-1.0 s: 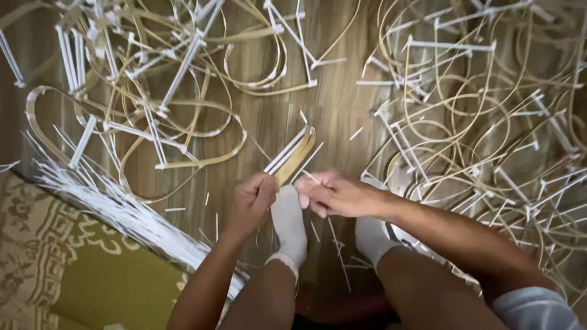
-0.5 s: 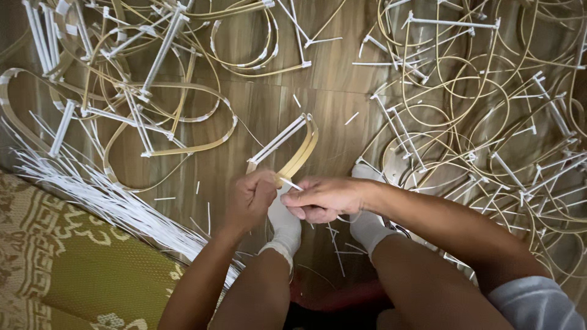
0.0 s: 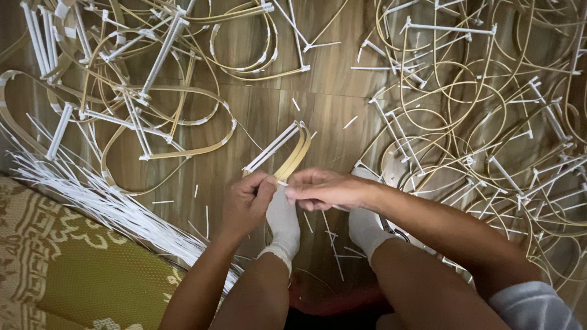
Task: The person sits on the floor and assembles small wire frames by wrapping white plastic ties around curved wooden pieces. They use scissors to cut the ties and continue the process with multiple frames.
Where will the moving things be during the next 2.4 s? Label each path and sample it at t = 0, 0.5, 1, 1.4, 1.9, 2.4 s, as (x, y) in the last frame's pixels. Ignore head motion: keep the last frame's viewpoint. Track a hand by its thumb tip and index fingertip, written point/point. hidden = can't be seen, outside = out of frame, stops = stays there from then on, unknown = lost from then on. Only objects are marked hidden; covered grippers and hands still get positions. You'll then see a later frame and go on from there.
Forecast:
bundle of curved wooden frames with white crossbars: (288, 156) (286, 153) (286, 156) (288, 160) (297, 157) (334, 167)
white plastic tie: (283, 184) (297, 199) (278, 185) (280, 187) (274, 180) (290, 213)
left hand: (272, 180)/(277, 186) (269, 178)/(274, 185) (265, 180)/(268, 197) (269, 184)/(272, 195) (263, 175)/(270, 190) (239, 207)/(258, 235)
right hand: (289, 192)/(295, 205) (290, 183)/(283, 201) (287, 188)/(293, 199) (289, 189)/(304, 204) (283, 183)/(297, 196) (326, 220)/(323, 223)

